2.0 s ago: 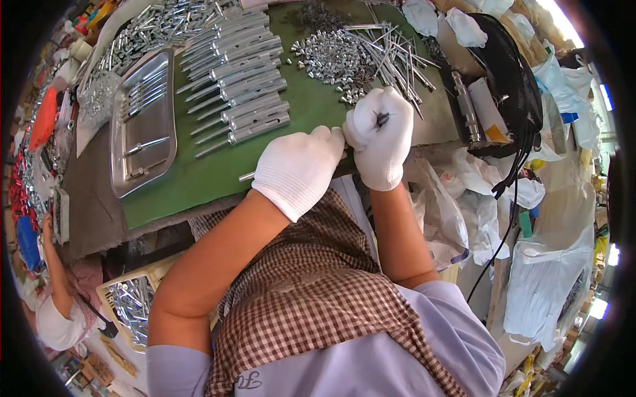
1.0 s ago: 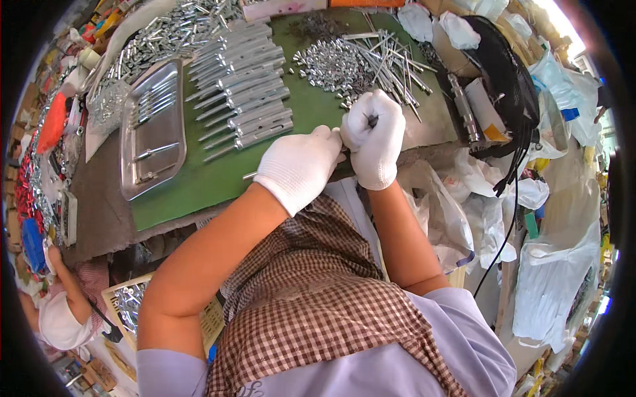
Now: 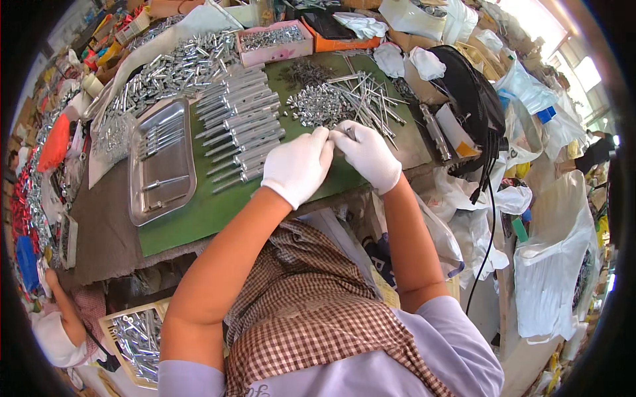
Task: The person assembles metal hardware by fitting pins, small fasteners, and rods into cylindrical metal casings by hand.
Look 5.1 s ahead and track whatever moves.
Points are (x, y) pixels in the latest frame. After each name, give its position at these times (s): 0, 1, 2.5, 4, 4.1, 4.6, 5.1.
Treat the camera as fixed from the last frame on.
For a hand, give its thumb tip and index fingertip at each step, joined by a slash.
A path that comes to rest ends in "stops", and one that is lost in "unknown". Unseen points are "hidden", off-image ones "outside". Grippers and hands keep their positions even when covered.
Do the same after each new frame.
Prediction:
cylindrical metal casing with rod: (316, 144) (316, 129) (290, 136) (328, 99) (323, 103) (319, 112) (316, 113)
small gray metal hand tool: (350, 133) (355, 103) hidden hidden hidden hidden (374, 104)
left hand: (329, 146)/(325, 140) (321, 130)/(319, 124) (301, 143)/(291, 118) (358, 97)/(355, 94) (355, 94)/(352, 93) (343, 93)/(345, 94) (341, 97)/(342, 94)
right hand: (330, 135)/(332, 140) (341, 108)/(342, 106) (302, 95)/(295, 100) (359, 81)/(357, 88) (366, 84)/(364, 92) (362, 106)/(357, 112) (351, 109)/(351, 112)

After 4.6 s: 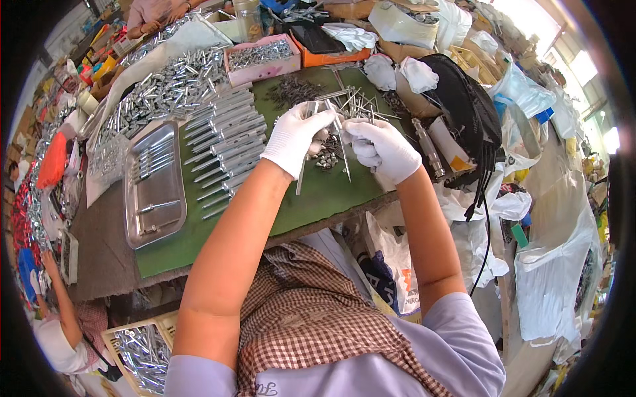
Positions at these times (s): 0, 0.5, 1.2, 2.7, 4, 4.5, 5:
cylindrical metal casing with rod: (307, 134) (304, 135) (301, 131) (315, 127) (254, 285) (269, 282) (265, 271)
small gray metal hand tool: hidden (363, 123) (375, 126) (369, 146) hidden hidden hidden
left hand: (331, 114)/(333, 114) (329, 118)/(330, 114) (320, 109)/(317, 110) (333, 111)/(326, 115) (270, 277)/(269, 270) (270, 279)/(276, 286) (268, 274)/(271, 266)
right hand: (350, 126)/(345, 132) (339, 130)/(340, 132) (365, 130)/(372, 129) (360, 143)/(357, 140) (272, 272)/(270, 264) (461, 266)/(468, 265) (470, 246)/(473, 239)

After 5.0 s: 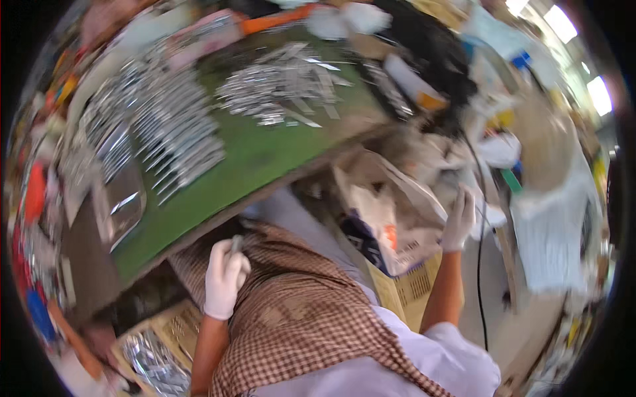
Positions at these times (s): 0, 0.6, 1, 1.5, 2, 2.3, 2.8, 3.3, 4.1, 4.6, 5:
cylindrical metal casing with rod: (234, 250) (193, 226) (159, 242) (159, 270) (171, 252) (181, 255) (185, 241) (199, 232) (221, 204) (228, 203) (228, 196)
small gray metal hand tool: hidden (241, 148) (141, 187) (116, 190) (140, 208) (173, 232) (195, 228) (212, 224) (275, 166) (294, 133) (282, 151)
metal pin with block head: (124, 203) (124, 203) (124, 203) (111, 199) (136, 220) (158, 236) (183, 219) hidden hidden hidden hidden
left hand: (236, 254)/(239, 244) (202, 233)/(187, 215) (169, 242)/(155, 230) (162, 272)/(156, 262) (172, 260)/(169, 233) (184, 269)/(188, 231) (204, 243)/(167, 207) (212, 242)/(206, 213) (227, 208)/(230, 184) (241, 197)/(242, 184) (242, 191)/(242, 177)
right hand: (455, 193)/(458, 185) (230, 152)/(225, 146) (138, 194)/(134, 190) (116, 201)/(122, 188) (146, 227)/(138, 218) (172, 246)/(157, 232) (191, 253)/(167, 226) (203, 237)/(181, 216) (259, 173)/(260, 180) (287, 135)/(290, 129) (276, 157)/(271, 148)

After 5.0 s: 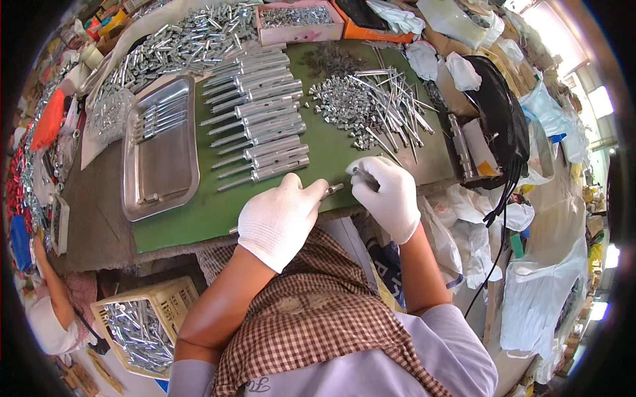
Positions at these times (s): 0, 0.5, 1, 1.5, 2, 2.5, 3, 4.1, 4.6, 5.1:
cylindrical metal casing with rod: (295, 203) (296, 210) (291, 208) (308, 207) (299, 208) (308, 203) (297, 211) hidden hidden hidden
cylindrical metal casing with rod: (275, 170) (275, 170) (275, 170) (275, 170) (275, 170) (275, 170) (275, 170) (271, 156) (274, 176) (283, 204)
small gray metal hand tool: (366, 179) (354, 196) (365, 191) (386, 165) (339, 198) (376, 167) (368, 180) hidden hidden (338, 183)
left hand: (312, 203)/(316, 189) (319, 210)/(318, 199) (316, 206)/(317, 193) (326, 206)/(327, 195) (317, 212)/(321, 195) (324, 205)/(335, 186) (324, 208)/(326, 195) (254, 170)/(252, 152) (268, 185)/(263, 170) (297, 213)/(292, 196)
right hand: (358, 182)/(356, 172) (343, 196)/(344, 187) (350, 190)/(354, 181) (376, 165)/(381, 162) (335, 200)/(337, 191) (366, 172)/(360, 168) (373, 159)/(364, 190) (411, 302)/(411, 306) (402, 258)/(390, 246) (326, 185)/(307, 187)

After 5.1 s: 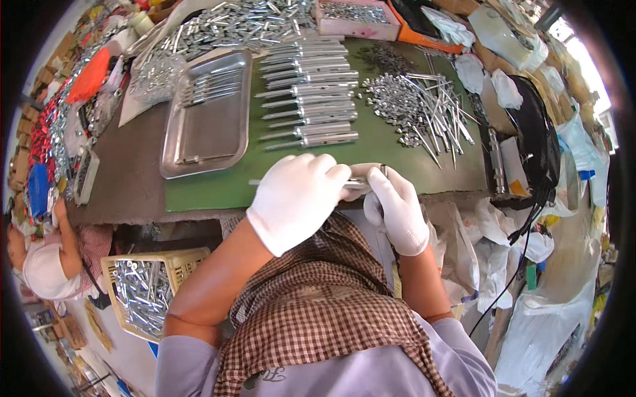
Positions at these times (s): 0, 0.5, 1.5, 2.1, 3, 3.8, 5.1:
cylindrical metal casing with rod: (328, 183) (320, 188) (352, 152) (332, 189) (328, 191) (337, 192) (331, 194)
small gray metal hand tool: (384, 172) (388, 178) hidden (379, 180) (389, 179) (429, 162) (425, 170)
left hand: (340, 195)/(338, 177) (338, 193)/(353, 178) (370, 184)/(369, 174) (354, 187)/(360, 175) (350, 188)/(357, 176) (358, 188)/(364, 179) (358, 190)/(363, 181)
right hand: (372, 172)/(353, 171) (373, 177)/(371, 192) (408, 163)/(409, 159) (383, 181)/(376, 170) (381, 175)/(385, 170) (419, 161)/(426, 159) (420, 169)/(419, 164)

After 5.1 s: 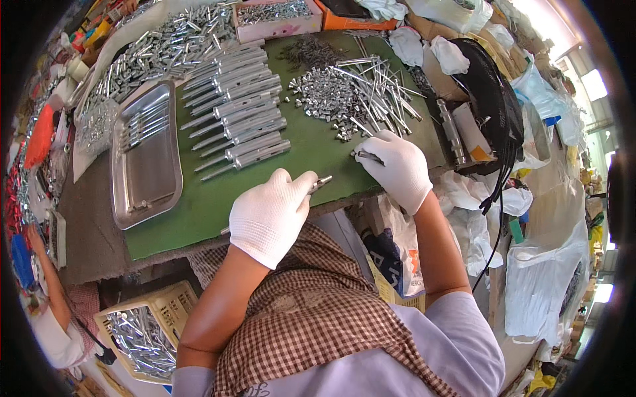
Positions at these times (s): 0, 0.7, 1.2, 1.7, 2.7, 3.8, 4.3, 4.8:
cylindrical metal casing with rod: (284, 200) (288, 202) (290, 202) (292, 195) (425, 323) hidden hidden hidden
small gray metal hand tool: (371, 157) (341, 183) (345, 141) hidden hidden hidden hidden hidden
white plastic bag with blue and orange print: (396, 246) (396, 246) (396, 246) (396, 246) (396, 246) (411, 237) (441, 187) (460, 213)
left hand: (303, 195)/(306, 185) (304, 196)/(307, 182) (307, 196)/(314, 180) (309, 187)/(307, 184) (282, 184)/(295, 168) (374, 227)/(389, 222) (385, 209)/(404, 189) (390, 221)/(408, 206)
right hand: (364, 157)/(363, 152) (331, 184)/(331, 178) (342, 141)/(331, 152) (366, 129)/(355, 165) (460, 302)/(453, 304) (364, 254)/(374, 243) (395, 162)/(410, 149) (380, 227)/(380, 226)

